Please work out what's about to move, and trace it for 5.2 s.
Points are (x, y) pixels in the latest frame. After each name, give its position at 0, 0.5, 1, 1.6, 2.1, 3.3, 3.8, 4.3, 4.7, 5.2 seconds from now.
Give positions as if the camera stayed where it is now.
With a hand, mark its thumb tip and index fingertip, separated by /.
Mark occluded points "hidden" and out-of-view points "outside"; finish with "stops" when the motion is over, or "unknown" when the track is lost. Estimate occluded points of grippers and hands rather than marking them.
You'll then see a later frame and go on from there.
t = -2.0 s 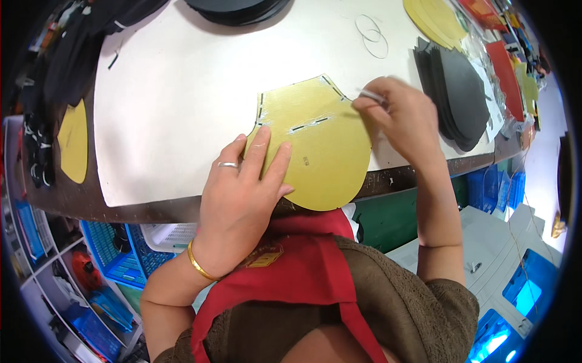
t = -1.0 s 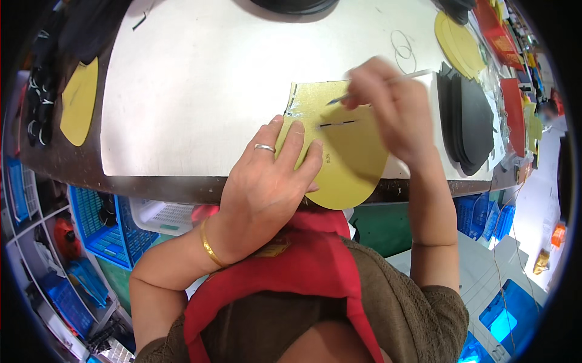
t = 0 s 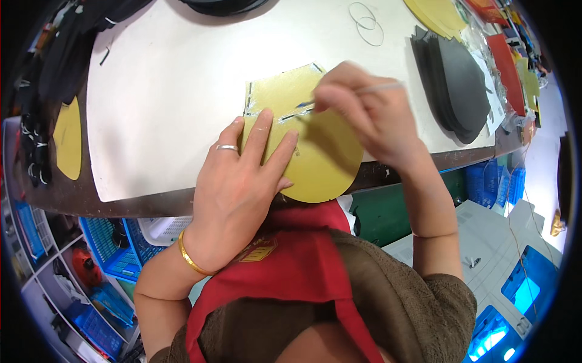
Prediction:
yellow pattern template: (303, 135) (304, 133) (306, 131) (475, 90) (307, 132) stops
silver marking pen: (350, 94) (358, 57) hidden hidden (371, 83) (353, 65) (293, 58) (371, 57) (388, 74) (359, 93)
black leather piece: outside outside outside (248, 3) hidden hidden hidden hidden hidden hidden
right hand: (319, 92)/(322, 90) (335, 51)/(333, 53) (353, 87)/(359, 82) (512, 115)/(508, 108) (351, 90)/(350, 88) (348, 55)/(338, 51) (256, 62)/(268, 63) (344, 44)/(340, 58) (359, 61)/(360, 69) (326, 87)/(330, 87)

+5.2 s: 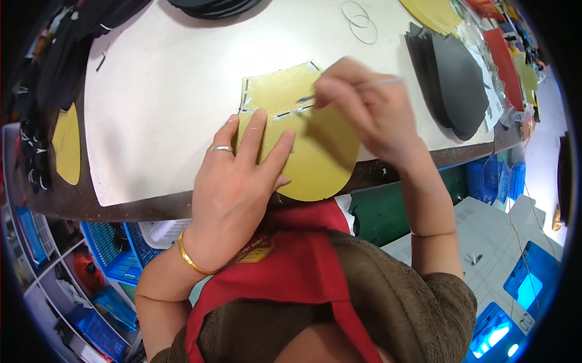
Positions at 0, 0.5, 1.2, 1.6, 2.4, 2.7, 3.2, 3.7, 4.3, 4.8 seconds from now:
yellow pattern template: (300, 132) (301, 130) (472, 92) (287, 86) (297, 129) (295, 130) stops
silver marking pen: (350, 90) (463, 120) (522, 151) (489, 126) (347, 70) (348, 75) (357, 71) (336, 56) (266, 50) (317, 45)
black leather piece: outside outside (276, 90) (459, 79) stops
left hand: (274, 177)/(286, 134) (275, 176)/(289, 130) (265, 131)/(280, 112) (255, 144)/(253, 83) (273, 179)/(256, 134) (274, 180)/(259, 137) (272, 179)/(258, 137) (271, 176)/(266, 136) (268, 172)/(274, 138) (271, 171)/(278, 137)
right hand: (316, 85)/(321, 86) (351, 75)/(352, 77) (506, 122)/(502, 114) (353, 141)/(344, 78) (322, 81)/(326, 68) (319, 84)/(330, 67) (332, 81)/(342, 79) (314, 59)/(299, 47) (228, 67)/(247, 62) (273, 56)/(282, 59)

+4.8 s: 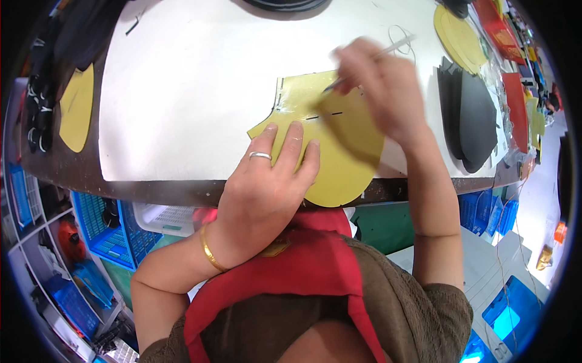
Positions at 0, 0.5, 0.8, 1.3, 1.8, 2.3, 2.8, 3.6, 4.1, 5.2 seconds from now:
yellow pattern template: (326, 139) (321, 138) (320, 138) (322, 137) (442, 100) (453, 102) (328, 145) stops
silver marking pen: (368, 65) (404, 83) (396, 89) (391, 92) (392, 95) (392, 97) (392, 100) (423, 87) (327, 52) (410, 93)
black leather piece: outside outside outside outside outside (320, 119) hidden hidden hidden hidden
left hand: (297, 174)/(311, 143) (297, 183)/(316, 142) (296, 184)/(315, 141) (302, 181)/(319, 140) (301, 104)/(324, 74) (317, 191)/(335, 180) (292, 192)/(290, 148) (296, 190)/(300, 149) (304, 192)/(313, 149) (292, 190)/(313, 146)
right hand: (327, 65)/(330, 69) (373, 71)/(376, 78) (372, 80)/(377, 81) (358, 88)/(364, 88) (479, 114)/(475, 109) (497, 130)/(494, 118) (370, 103)/(371, 98) (395, 78)/(391, 69) (292, 63)/(300, 64) (397, 75)/(389, 85)

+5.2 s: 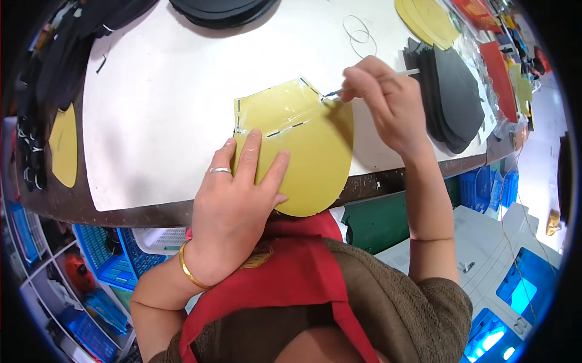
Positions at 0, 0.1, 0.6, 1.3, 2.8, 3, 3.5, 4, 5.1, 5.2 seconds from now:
yellow pattern template: (294, 148) (294, 149) (291, 149) (451, 91) (363, 108) (325, 148) (322, 146) (321, 146) (323, 151) (324, 152)
silver marking pen: (371, 83) (362, 89) (329, 114) hidden hidden (389, 104) (375, 98) (371, 98) (301, 83) (302, 65)
black leather piece: (221, 6) (221, 6) (221, 6) (221, 6) (302, 154) (309, 141) hidden hidden hidden hidden
left hand: (269, 200)/(280, 154) (271, 199)/(280, 156) (273, 199)/(282, 156) (230, 44)/(244, 6) (307, 217)/(323, 205) (278, 182)/(284, 144) (284, 187)/(286, 150) (284, 189)/(288, 151) (291, 179)/(300, 150) (291, 179)/(299, 151)
right hand: (352, 67)/(349, 80) (336, 79)/(339, 87) (297, 111)/(314, 110) (486, 95)/(483, 96) (431, 100)/(422, 88) (368, 111)/(364, 99) (356, 105)/(356, 95) (353, 104)/(358, 100) (273, 85)/(289, 85) (274, 75)/(290, 73)

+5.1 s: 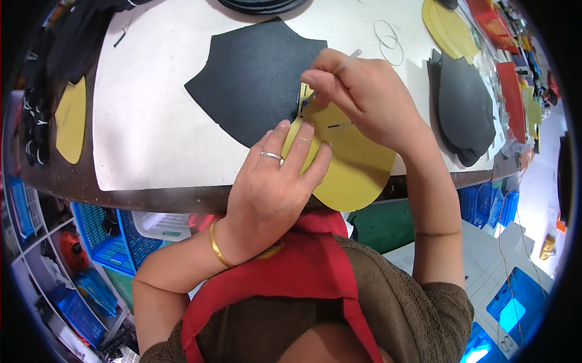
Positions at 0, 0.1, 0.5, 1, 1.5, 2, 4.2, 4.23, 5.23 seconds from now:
yellow pattern template: (344, 148) (344, 149) (342, 148) (341, 143) (340, 144) (339, 144) (332, 140) (332, 138) (323, 136)
silver marking pen: (331, 77) (334, 60) (339, 107) (403, 82) (427, 95) (381, 126) (395, 95) (394, 95) (348, 88)
left hand: (308, 172)/(321, 145) (309, 172)/(321, 145) (307, 169)/(317, 145) (297, 175)/(326, 143) (293, 177)/(326, 142) (296, 173)/(326, 141) (295, 183)/(305, 140) (295, 182)/(306, 139) (282, 166)/(306, 136)
right hand: (305, 76)/(317, 78) (306, 66)/(320, 67) (315, 102)/(328, 99) (391, 71)/(385, 73) (410, 81)/(401, 86) (361, 118)/(361, 114) (377, 104)/(380, 103) (377, 104)/(379, 103) (355, 102)/(357, 96)

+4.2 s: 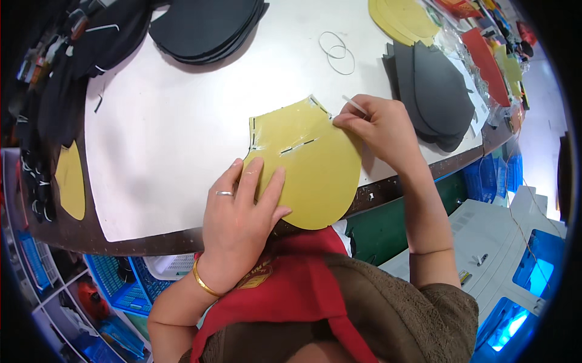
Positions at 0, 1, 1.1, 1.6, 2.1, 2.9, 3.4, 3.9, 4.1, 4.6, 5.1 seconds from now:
yellow pattern template: (303, 164) (295, 163) (292, 163) (293, 164) (288, 165) (296, 163) (295, 161) (299, 164) (304, 166) stops
silver marking pen: (356, 105) (310, 111) (308, 111) (307, 114) (306, 113) (426, 156) (371, 119) (328, 109) (304, 104) (278, 82) (326, 94)
left hand: (277, 212)/(276, 172) (264, 199)/(277, 168) (262, 200)/(275, 169) (263, 200)/(275, 169) (258, 199)/(268, 169) (261, 201)/(273, 170) (262, 201)/(275, 168) (268, 203)/(281, 169) (275, 201)/(284, 164) (280, 210)/(286, 173) (283, 210)/(288, 171)
right hand: (340, 119)/(344, 117) (320, 123)/(322, 116) (318, 123)/(321, 115) (319, 123)/(320, 117) (316, 126)/(318, 118) (450, 144)/(401, 143) (368, 112)/(351, 109) (352, 110)/(338, 121) (286, 106)/(286, 119) (255, 99)/(268, 96) (303, 91)/(304, 102)

